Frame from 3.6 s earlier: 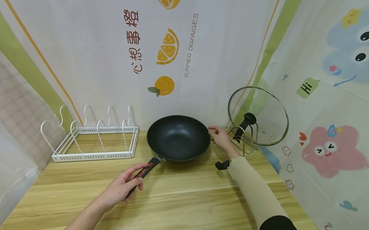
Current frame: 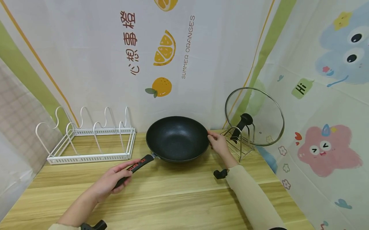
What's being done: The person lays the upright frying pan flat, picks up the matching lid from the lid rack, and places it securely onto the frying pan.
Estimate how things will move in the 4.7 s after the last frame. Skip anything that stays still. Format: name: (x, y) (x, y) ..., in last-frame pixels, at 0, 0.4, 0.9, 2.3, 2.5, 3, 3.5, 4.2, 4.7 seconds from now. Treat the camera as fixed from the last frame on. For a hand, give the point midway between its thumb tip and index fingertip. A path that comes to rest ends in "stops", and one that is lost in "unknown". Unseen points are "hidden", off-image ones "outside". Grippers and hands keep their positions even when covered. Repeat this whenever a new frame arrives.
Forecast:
left hand: (133, 168) (132, 167) (132, 165) (130, 163) (130, 163) stops

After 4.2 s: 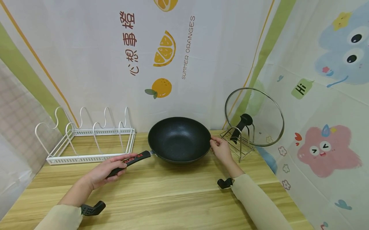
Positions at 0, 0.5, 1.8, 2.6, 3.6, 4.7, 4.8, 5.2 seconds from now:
right hand: (208, 139) (208, 139) (218, 130) (239, 123) (243, 129) (235, 122) stops

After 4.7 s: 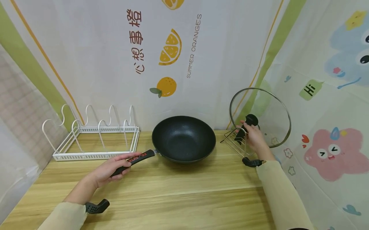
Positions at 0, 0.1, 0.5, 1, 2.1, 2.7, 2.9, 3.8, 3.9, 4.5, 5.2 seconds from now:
glass lid with black handle: (260, 118) (260, 118) (260, 117) (261, 118) (265, 114) (272, 109) (274, 108) (274, 96) (273, 96) (262, 96) (255, 101)
right hand: (240, 122) (240, 122) (240, 122) (241, 122) (244, 119) (250, 115) (251, 113) (250, 107) (249, 107) (241, 109) (237, 112)

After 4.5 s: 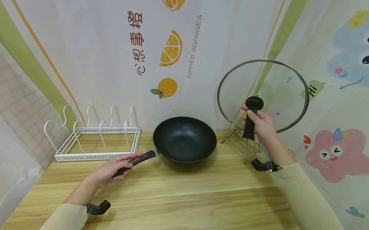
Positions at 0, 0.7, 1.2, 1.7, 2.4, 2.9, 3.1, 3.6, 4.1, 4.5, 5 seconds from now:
glass lid with black handle: (263, 96) (255, 101) (248, 106) (241, 110) (235, 114) (232, 119) (231, 120) (225, 123) (217, 129) (215, 129) (208, 131)
right hand: (242, 110) (238, 113) (234, 117) (231, 120) (232, 122) (235, 115) (231, 115) (225, 117) (218, 121) (216, 120) (210, 120)

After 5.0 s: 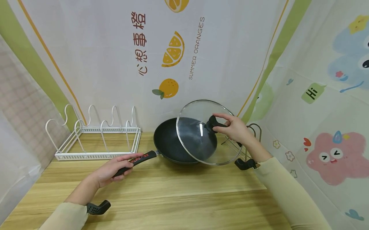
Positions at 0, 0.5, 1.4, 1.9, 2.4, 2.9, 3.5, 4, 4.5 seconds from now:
glass lid with black handle: (209, 132) (203, 133) (195, 135) (192, 135) (189, 136) (187, 137) (186, 138) stops
right hand: (211, 121) (204, 121) (194, 123) (190, 123) (186, 125) (184, 126) stops

